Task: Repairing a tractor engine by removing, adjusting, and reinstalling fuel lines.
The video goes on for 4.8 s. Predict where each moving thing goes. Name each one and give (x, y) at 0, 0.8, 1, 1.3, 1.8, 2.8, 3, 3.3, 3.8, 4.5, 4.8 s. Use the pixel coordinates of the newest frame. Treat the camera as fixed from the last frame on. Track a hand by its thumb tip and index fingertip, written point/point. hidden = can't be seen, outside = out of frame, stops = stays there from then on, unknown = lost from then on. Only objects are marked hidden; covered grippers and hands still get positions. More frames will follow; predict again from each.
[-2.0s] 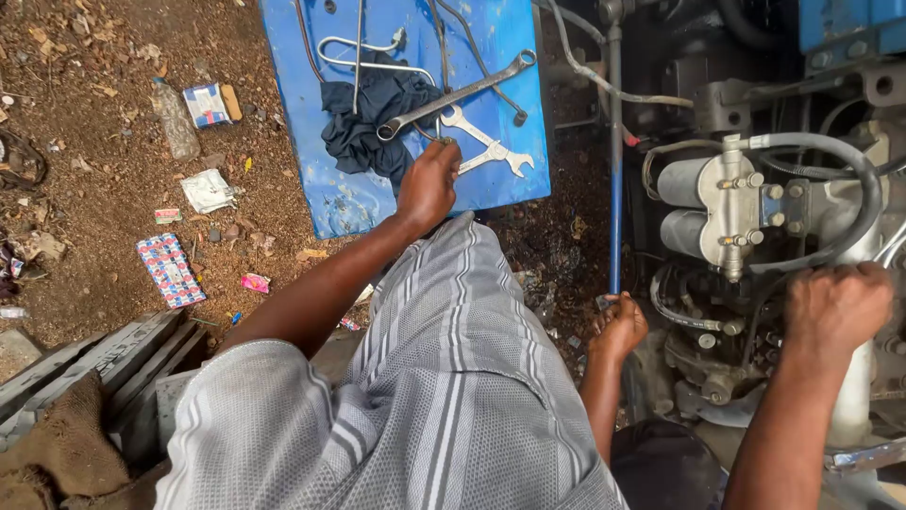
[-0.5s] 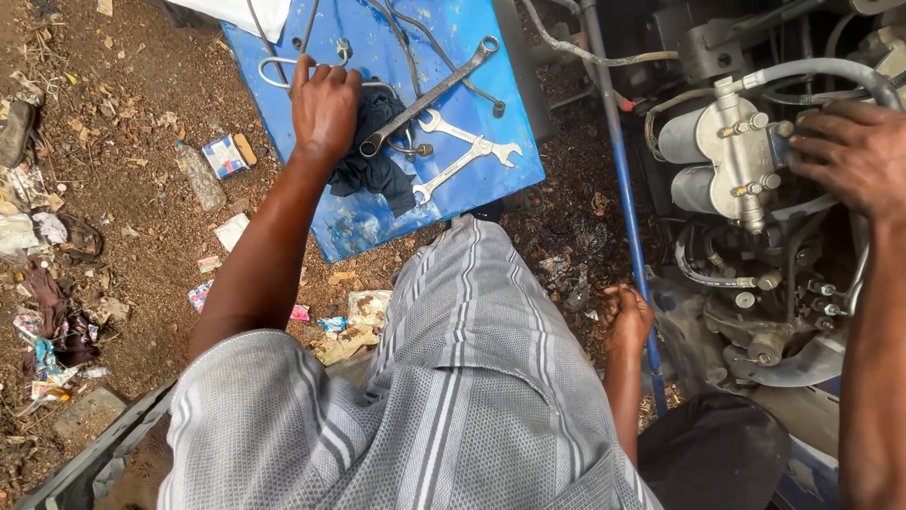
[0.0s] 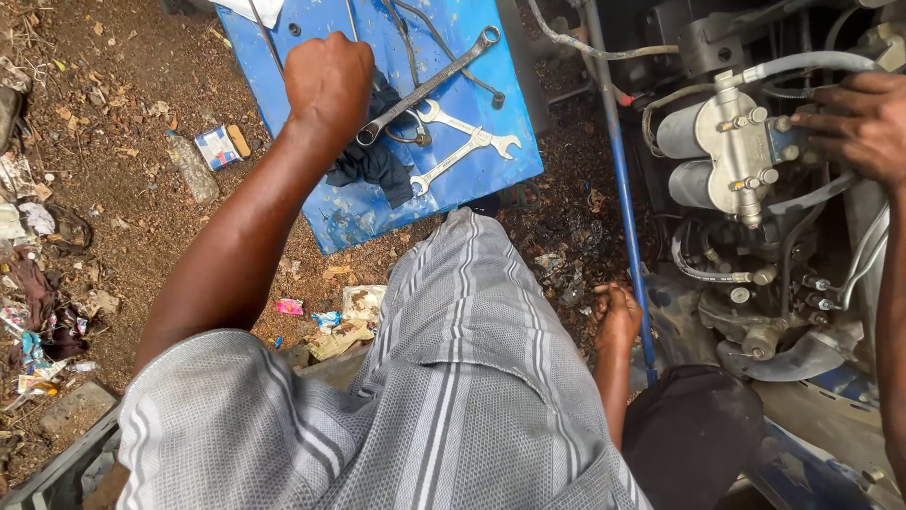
bent silver fuel line: (323, 64) outside (347, 15) (606, 143) outside outside outside outside outside outside outside
long ring spanner: (429, 86) (480, 51) (515, 43) outside stops
left hand: (342, 82)/(351, 75) (275, 20)/(279, 2) (321, 43)/(314, 25) (582, 136)/(557, 138) outside outside outside outside outside outside outside
right hand: (614, 282)/(601, 288) (608, 280)/(595, 286) (616, 279)/(601, 286) (743, 258)/(722, 226) (818, 297)/(825, 290) outside (886, 388)/(895, 374) (809, 375)/(817, 361) (770, 344)/(777, 334) (792, 371)/(788, 353) (812, 386)/(788, 357)

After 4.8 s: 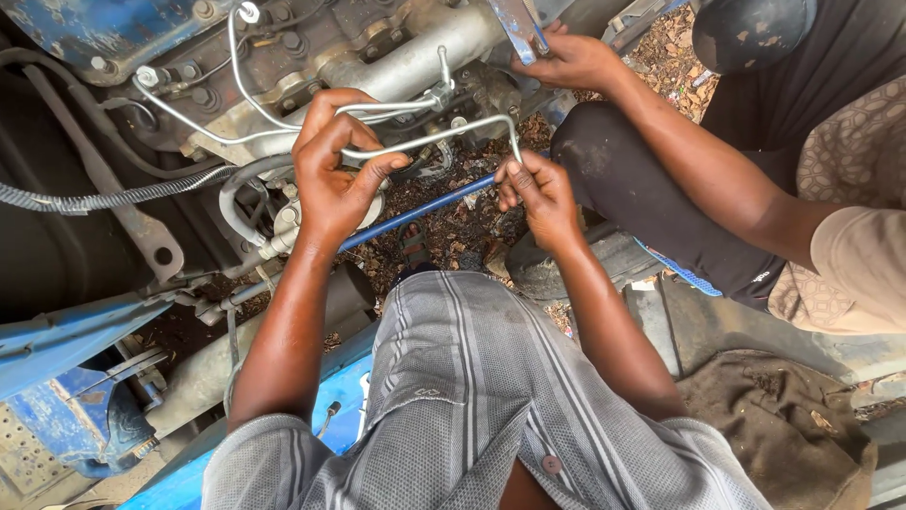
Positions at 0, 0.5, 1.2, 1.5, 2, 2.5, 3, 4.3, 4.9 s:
bent silver fuel line: (403, 144) (422, 128) (502, 146) (463, 173) (412, 205) (403, 206) (387, 230) (443, 123) (452, 117)
left hand: (412, 160)/(373, 159) (418, 121)/(440, 117) (475, 160)/(465, 187) (427, 185)/(456, 208) (436, 179)/(422, 129) (310, 181)/(342, 175) (370, 223)/(363, 231) (456, 232)/(464, 231) (367, 83)/(376, 83)
right hand: (507, 170)/(491, 179) (502, 190)/(492, 223) (504, 199)/(476, 193) (492, 207)/(481, 226) (493, 182)/(491, 183) (479, 178)/(472, 176) (445, 176)/(422, 156) (491, 128)/(479, 124) (521, 104)/(502, 85)

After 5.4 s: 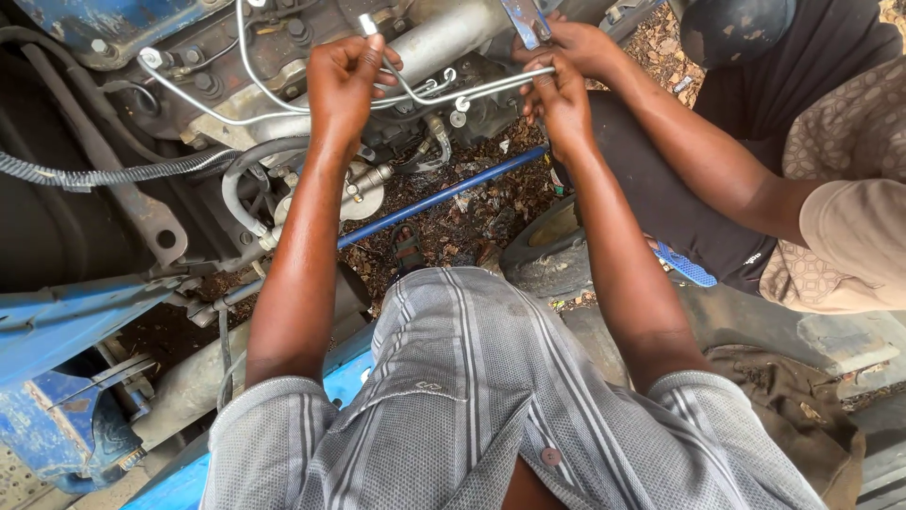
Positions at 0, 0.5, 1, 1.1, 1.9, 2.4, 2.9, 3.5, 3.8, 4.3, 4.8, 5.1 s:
bent silver fuel line: (474, 91) (476, 77) (461, 132) (446, 148) (459, 215) (485, 267) (479, 199) (482, 224) (468, 223) (420, 245) (329, 268) (301, 203)
left hand: (380, 39)/(394, 58) (328, 34)/(360, 58) (291, 51)/(322, 79) (298, 41)/(320, 78) (270, 159)/(312, 198) (264, 192)/(311, 244) (283, 147)/(332, 188) (286, 156)/(326, 203) (286, 173)/(329, 208) (268, 189)/(279, 219) (156, 86)/(143, 125) outside
right hand: (536, 70)/(529, 70) (535, 69)/(520, 65) (453, 145)/(444, 178) (442, 156)/(448, 193) (449, 224)/(476, 248) (471, 284)/(504, 292) (468, 209)/(478, 245) (488, 234)/(503, 269) (456, 236)/(488, 255) (396, 261)/(435, 266) (291, 271)/(328, 262) (280, 191)/(314, 181)

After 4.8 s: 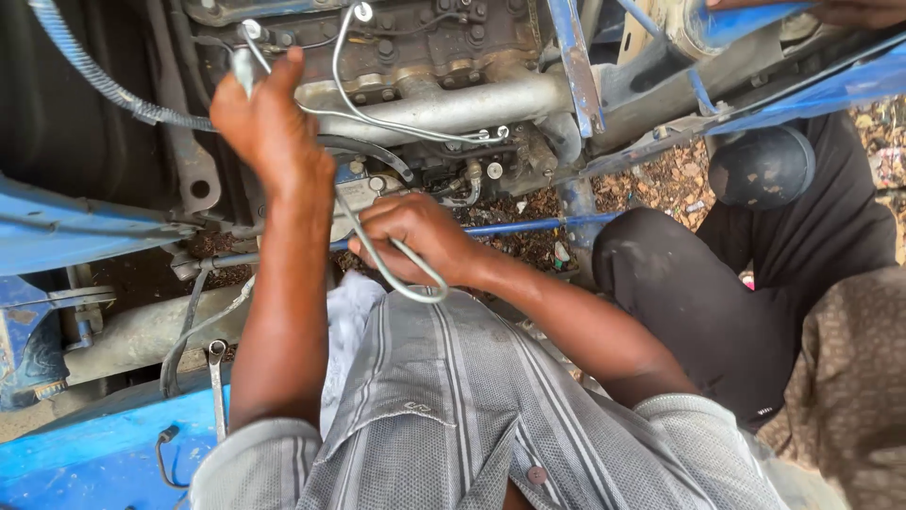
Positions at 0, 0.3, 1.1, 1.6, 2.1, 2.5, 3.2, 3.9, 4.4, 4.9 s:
bent silver fuel line: (379, 262) (385, 198) (555, 116) (551, 171) (513, 201) (617, 193) (612, 191) (522, 161) (557, 184) (558, 146)
left hand: (294, 53)/(270, 81) outside (419, 18)/(425, 16) (416, 34)/(406, 13) (497, 34)/(488, 39) (668, 82)/(671, 61) (576, 148)/(602, 136) (576, 126)/(535, 162) (621, 137)/(578, 161) (535, 146)/(539, 84)
right hand: (351, 254)/(382, 257) (373, 182)/(405, 183) (588, 114)/(508, 141) (527, 220)/(514, 196) (555, 201)/(540, 188) (615, 220)/(589, 196) (645, 141)/(618, 148) (795, 204)/(762, 206) (651, 207)/(623, 215) (638, 189)/(621, 196)

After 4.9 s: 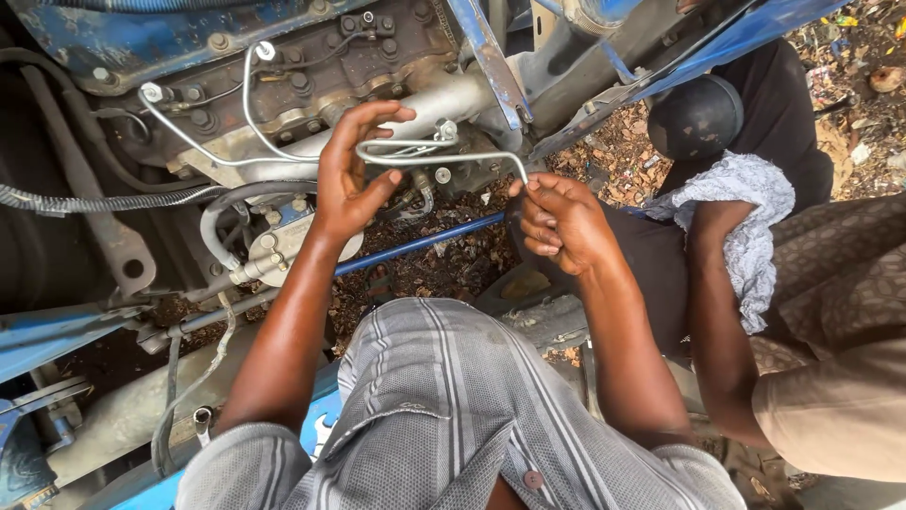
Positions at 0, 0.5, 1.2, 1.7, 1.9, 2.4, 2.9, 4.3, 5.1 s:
bent silver fuel line: (439, 159) (397, 134) (458, 192) (490, 407) (528, 433) (610, 493) hidden (555, 227) (524, 265)
left hand: (409, 166)/(396, 107) (357, 132)/(352, 117) (430, 202)/(438, 223) (500, 432)/(494, 404) (524, 474)/(483, 417) (504, 471)/(483, 438) (487, 459)/(442, 432) (523, 225)/(496, 203) (483, 275)/(492, 193)
right hand: (533, 180)/(519, 191) (488, 169)/(475, 178) (507, 251)/(485, 241) (521, 367)/(535, 356) (549, 411)/(584, 382) (652, 506)/(673, 468) outside/(674, 487) (655, 273)/(635, 262) (609, 290)/(594, 302)

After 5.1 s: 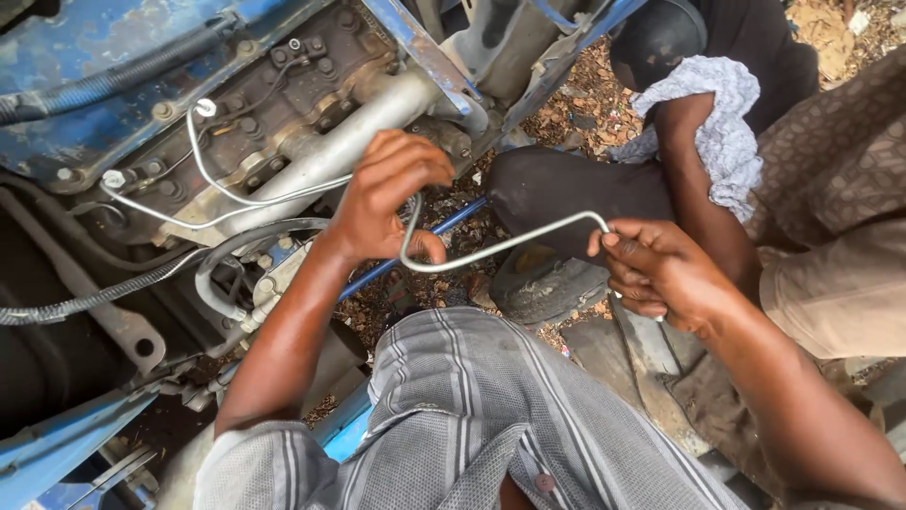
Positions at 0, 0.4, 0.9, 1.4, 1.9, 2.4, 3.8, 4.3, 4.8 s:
bent silver fuel line: (503, 245) (501, 228) (501, 206) (499, 181) (499, 158) (505, 93) (466, 87) (477, 59) (445, 44)
left hand: (453, 273)/(441, 187) (440, 237)/(434, 181) (433, 190)/(416, 176) (431, 165)/(425, 177) (423, 142)/(440, 161) (407, 109)/(447, 151) (388, 30)/(420, 92) (434, 25)/(452, 91) (378, 28)/(402, 93)
right hand: (603, 241)/(591, 258) (619, 234)/(608, 246) (595, 244)/(613, 248) (597, 248)/(601, 237) (589, 231)/(598, 225) (598, 170)/(602, 159) (555, 141)/(581, 168) (568, 91)/(588, 131) (526, 95)/(546, 129)

